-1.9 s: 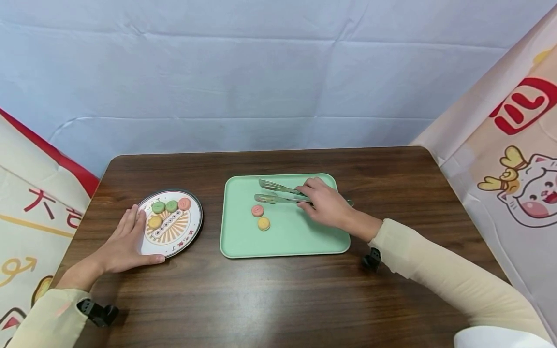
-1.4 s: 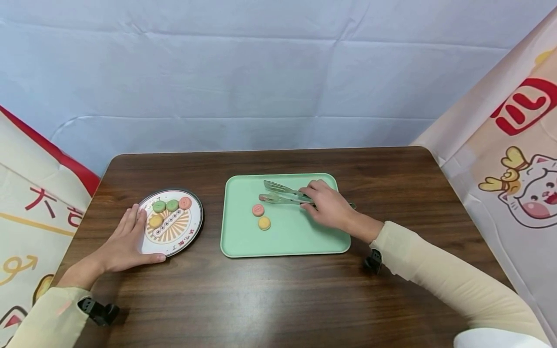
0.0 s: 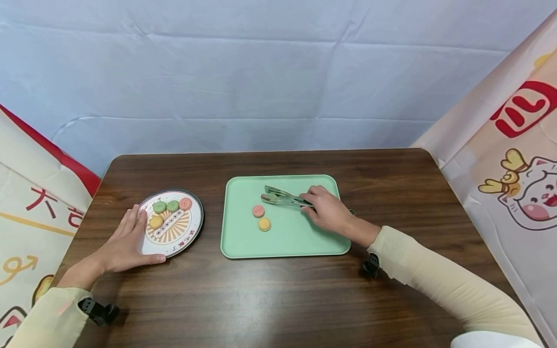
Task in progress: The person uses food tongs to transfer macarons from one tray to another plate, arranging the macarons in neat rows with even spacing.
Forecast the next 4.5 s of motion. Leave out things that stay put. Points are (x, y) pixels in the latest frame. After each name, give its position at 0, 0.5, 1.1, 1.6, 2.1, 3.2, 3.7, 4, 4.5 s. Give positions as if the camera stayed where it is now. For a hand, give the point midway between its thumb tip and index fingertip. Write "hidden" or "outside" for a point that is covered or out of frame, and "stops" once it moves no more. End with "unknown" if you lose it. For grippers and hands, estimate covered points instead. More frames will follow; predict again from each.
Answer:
metal food tongs: (300, 202) (300, 202) (299, 202) (299, 200) (299, 198) (291, 196) (282, 196) (276, 197) (268, 199)
green macaron: (272, 198) (272, 198) (272, 198) (272, 197) (270, 194) (260, 191) (250, 193) (243, 194) (236, 196)
right hand: (306, 203) (306, 203) (305, 203) (306, 202) (305, 199) (296, 197) (287, 198) (282, 199) (275, 201)

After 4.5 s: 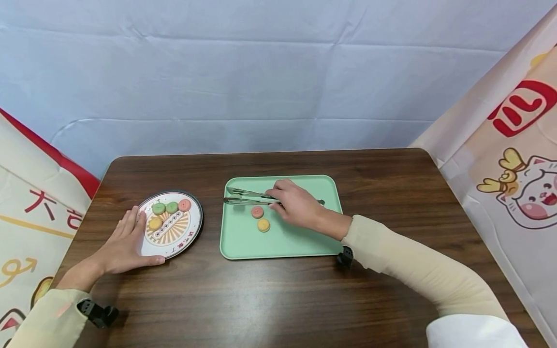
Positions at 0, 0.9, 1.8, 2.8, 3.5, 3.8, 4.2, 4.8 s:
metal food tongs: (267, 199) (248, 206) (233, 211) (216, 213) (206, 217) (204, 218) stops
green macaron: (235, 197) (215, 206) (200, 212) (183, 215) (174, 218) stops
right hand: (274, 201) (254, 207) (240, 211) (224, 214) (215, 218) (213, 220) stops

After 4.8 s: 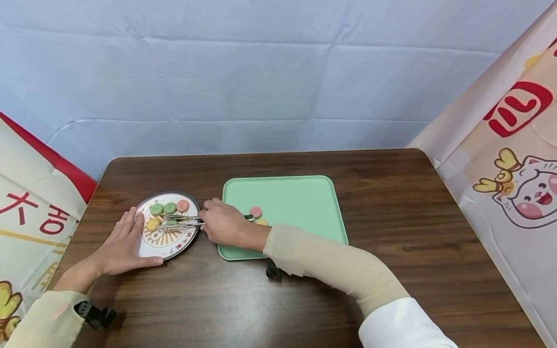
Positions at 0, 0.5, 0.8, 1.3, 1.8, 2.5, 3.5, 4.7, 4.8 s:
metal food tongs: (199, 220) (197, 220) (197, 219) (202, 220) (206, 219) (210, 217) (227, 210) (245, 212) (248, 212)
right hand: (209, 223) (207, 222) (206, 221) (212, 222) (217, 220) (220, 217) (234, 210) (253, 213) (255, 212)

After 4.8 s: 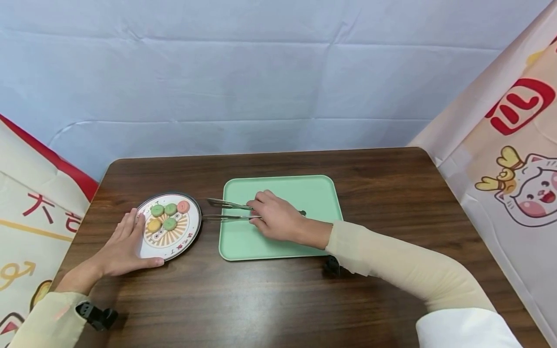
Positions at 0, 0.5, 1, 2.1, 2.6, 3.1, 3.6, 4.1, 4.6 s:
metal food tongs: (248, 213) (255, 213) (261, 216) (276, 220) (282, 223) (288, 225) stops
right hand: (255, 213) (262, 214) (268, 217) (284, 221) (290, 224) (296, 225) stops

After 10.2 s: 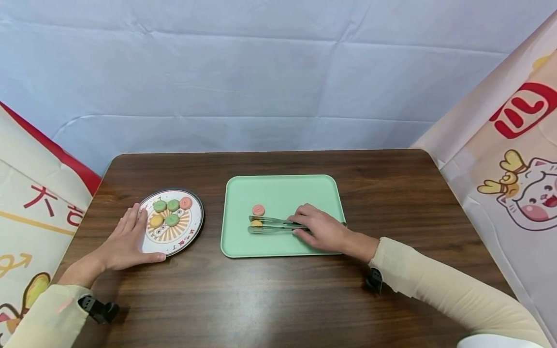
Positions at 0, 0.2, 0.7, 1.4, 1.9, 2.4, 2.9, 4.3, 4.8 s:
metal food tongs: (290, 225) (289, 224) (286, 221) (281, 216) (276, 217) (270, 215) (259, 214) (235, 214) (227, 214)
yellow macaron: (256, 224) (256, 222) (254, 219) (247, 215) (241, 215) (235, 214) (224, 213) (202, 214) (195, 213)
right hand: (297, 226) (296, 225) (294, 223) (288, 219) (283, 218) (277, 218) (265, 215) (244, 215) (236, 214)

